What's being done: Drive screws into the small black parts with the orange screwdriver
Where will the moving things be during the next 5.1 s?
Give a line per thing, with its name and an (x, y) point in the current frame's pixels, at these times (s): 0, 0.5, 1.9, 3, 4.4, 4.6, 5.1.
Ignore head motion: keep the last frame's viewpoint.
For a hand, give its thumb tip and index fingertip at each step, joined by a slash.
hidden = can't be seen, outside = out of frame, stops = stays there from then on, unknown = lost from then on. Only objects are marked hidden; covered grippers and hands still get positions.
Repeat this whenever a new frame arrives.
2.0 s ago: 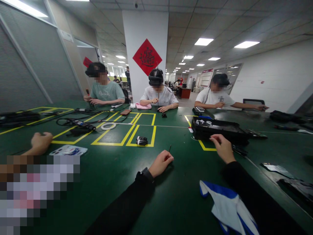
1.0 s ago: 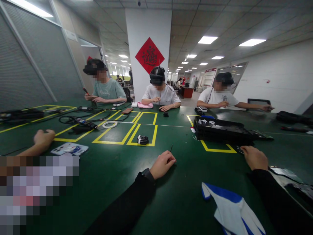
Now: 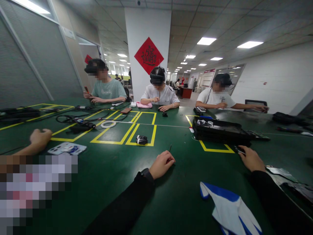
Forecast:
orange and black screwdriver: (170, 150) (170, 150) (168, 157) (175, 154) (171, 155) stops
small black part with white band: (142, 141) (142, 141) (141, 141) (150, 147) (154, 147) stops
left hand: (174, 160)/(175, 162) (174, 161)/(175, 163) (139, 144)/(140, 138) (152, 149)/(151, 144) (160, 150)/(160, 141) (159, 149)/(159, 145) (160, 147)/(160, 147)
right hand: (239, 152)/(240, 147) (242, 153)/(242, 147) (174, 167)/(167, 164) (178, 156)/(177, 156) (176, 155)/(173, 158) stops

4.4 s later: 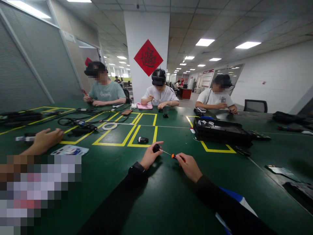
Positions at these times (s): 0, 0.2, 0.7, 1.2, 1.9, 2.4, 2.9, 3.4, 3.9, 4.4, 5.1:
orange and black screwdriver: (174, 156) (174, 155) (173, 155) (173, 157) (181, 158) (180, 159) (182, 155) (182, 155) (183, 156) (182, 158) (180, 157)
small black part with white band: (156, 148) (156, 148) (156, 149) (157, 149) (162, 155) stops
left hand: (162, 151)/(162, 143) (161, 151)/(161, 147) (162, 149)/(162, 148) (162, 148)/(162, 147) (163, 146)/(166, 149) (167, 150)/(166, 150) (168, 151)/(167, 152) (168, 152)/(167, 150) (163, 146)/(167, 150) stops
right hand: (178, 156)/(175, 159) (177, 157)/(175, 157) (177, 158)/(174, 156) (176, 160)/(175, 157) (181, 159)/(180, 157) (179, 159)/(178, 157) (183, 153)/(182, 153) (184, 152)/(178, 152) (180, 159)/(181, 156) (180, 158)/(180, 156) (178, 159)/(181, 159)

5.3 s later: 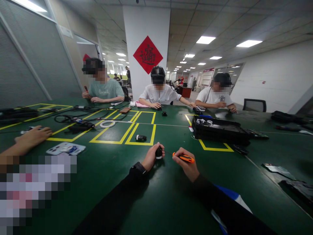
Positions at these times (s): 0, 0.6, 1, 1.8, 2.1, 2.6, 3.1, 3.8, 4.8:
orange and black screwdriver: (178, 155) (179, 155) (178, 154) (178, 154) (172, 153) (171, 157) stops
right hand: (176, 157)/(177, 159) (179, 154)/(181, 155) (178, 156)/(178, 155) (179, 157)/(177, 157) (177, 155)/(175, 152) (173, 158)/(171, 161) (174, 157)/(171, 156) (173, 158)/(171, 158) (174, 157)/(172, 155)

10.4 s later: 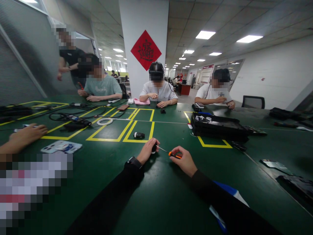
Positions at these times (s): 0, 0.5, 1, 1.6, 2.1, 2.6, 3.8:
left hand: (155, 139)/(160, 144) (156, 140)/(159, 144) (160, 143)/(160, 144) stops

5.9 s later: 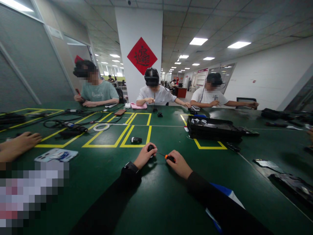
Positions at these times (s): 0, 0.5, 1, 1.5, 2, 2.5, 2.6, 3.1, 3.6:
left hand: (157, 149)/(157, 148) (157, 149)/(156, 148) (157, 149)/(157, 148) (157, 148)/(156, 148) (157, 148)/(157, 148) (156, 147)/(156, 147) (155, 147)/(155, 147) (155, 147)/(155, 146) (149, 142)/(154, 146)

